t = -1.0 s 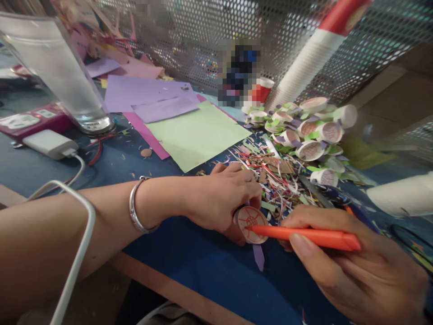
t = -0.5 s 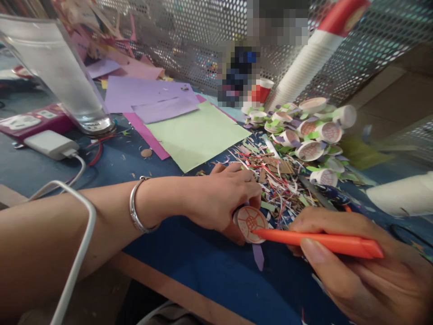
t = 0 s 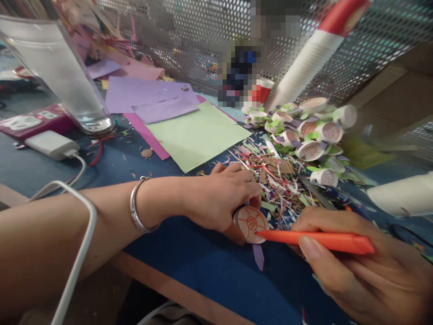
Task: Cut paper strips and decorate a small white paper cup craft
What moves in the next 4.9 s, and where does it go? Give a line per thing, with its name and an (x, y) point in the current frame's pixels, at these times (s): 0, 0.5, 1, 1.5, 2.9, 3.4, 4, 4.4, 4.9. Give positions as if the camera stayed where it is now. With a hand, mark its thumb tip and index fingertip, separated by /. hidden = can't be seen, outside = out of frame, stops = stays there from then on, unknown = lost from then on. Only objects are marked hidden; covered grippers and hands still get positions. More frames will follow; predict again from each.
orange marker pen: (315, 239) (317, 246) (315, 248) (318, 246) (321, 235) (327, 239) (322, 227) stops
right hand: (304, 233)/(298, 241) (304, 238)/(296, 246) (303, 240)/(293, 245) (308, 236)/(297, 244) (305, 229)/(301, 230) (308, 232)/(306, 233) (306, 217)/(304, 221) (306, 216)/(301, 217) (306, 218)/(303, 222)

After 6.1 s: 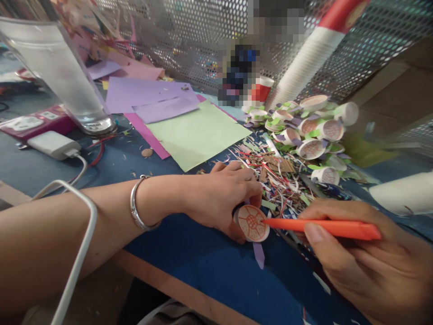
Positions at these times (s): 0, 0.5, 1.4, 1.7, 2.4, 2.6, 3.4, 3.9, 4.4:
orange marker pen: (322, 227) (315, 219) (307, 216) (301, 214) (310, 218) (311, 219) (308, 217) (297, 217) (296, 221)
right hand: (305, 219)/(302, 221) (301, 212)/(296, 212) (294, 210)/(291, 211) (293, 211)/(289, 210) (296, 211)/(294, 213) (295, 212)/(294, 213) (296, 212)/(293, 213) (287, 215)/(283, 212) (284, 219)/(281, 215)

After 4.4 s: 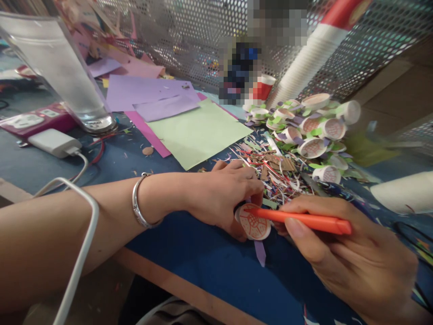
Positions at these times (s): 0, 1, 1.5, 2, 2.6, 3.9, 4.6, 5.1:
white paper cup craft with purple strap: (254, 222) (254, 222) (255, 222) (255, 222) (263, 188) (235, 218) (235, 218) (220, 215)
orange marker pen: (298, 218) (302, 223) (303, 218) (305, 216) (357, 190) (338, 197) (264, 243) (264, 243)
left hand: (248, 244)/(252, 209) (244, 241)/(252, 210) (243, 242)/(253, 208) (243, 241)/(253, 208) (240, 194)/(271, 176) (268, 190)/(241, 168) (255, 193)/(252, 188) (217, 236)/(232, 207)
right hand: (286, 216)/(282, 212) (290, 219)/(286, 215) (290, 215)/(288, 212) (293, 211)/(290, 210) (330, 198)/(336, 177) (319, 214)/(311, 195) (356, 222)/(336, 216) (311, 253)/(325, 262)

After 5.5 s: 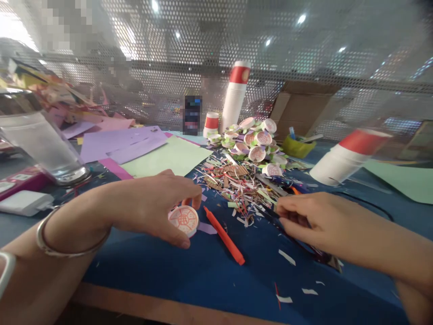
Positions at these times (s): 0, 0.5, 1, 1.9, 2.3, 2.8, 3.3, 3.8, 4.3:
dark red-handled scissors: (301, 239) (306, 240) (305, 194) (290, 203) (287, 209) (282, 214) (279, 213) (286, 201) (294, 190)
left hand: (187, 246)/(195, 215) (231, 222)/(233, 225) (258, 234)/(256, 232) (203, 179)/(215, 169) (209, 177)/(217, 173) (205, 171)/(209, 169) (209, 176)/(213, 175) (211, 178)/(215, 180) (211, 183)/(215, 184)
right hand: (281, 223)/(296, 233) (281, 223)/(295, 232) (302, 179)/(311, 190) (282, 188)/(289, 196) (264, 199)/(271, 202) (256, 204)/(266, 209) (255, 207)/(263, 210) (266, 195)/(274, 198) (283, 180)/(288, 186)

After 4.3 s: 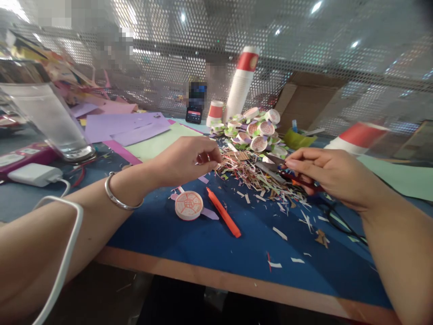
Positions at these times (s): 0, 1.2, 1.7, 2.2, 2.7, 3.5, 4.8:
dark red-handled scissors: (291, 174) (280, 175) (276, 176) (279, 175) (282, 173) (281, 174) (275, 184)
left hand: (214, 164)/(218, 165) (214, 172)/(217, 171) (212, 174)/(217, 175) (212, 165)/(217, 166) (213, 164)/(217, 165) (209, 153)/(210, 154) (198, 181)/(200, 172)
right hand: (282, 163)/(286, 171) (273, 166)/(278, 172) (268, 170)/(274, 174) (270, 166)/(276, 171) (278, 165)/(281, 169) (280, 165)/(283, 169) (264, 180)/(270, 182)

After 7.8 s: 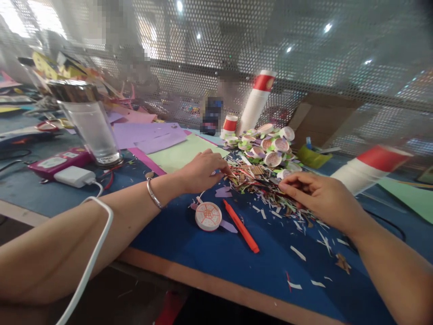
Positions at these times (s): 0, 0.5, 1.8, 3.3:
dark red-handled scissors: (281, 196) (270, 197) (278, 212) (278, 212)
light green paper sheet: (184, 153) (184, 153) (187, 151) (229, 125)
left hand: (220, 174)/(228, 176) (205, 164)/(203, 155) (196, 169)/(199, 167) (202, 145)/(214, 138)
right hand: (278, 187)/(280, 191) (270, 195)/(274, 200) (266, 211)/(267, 209) unknown

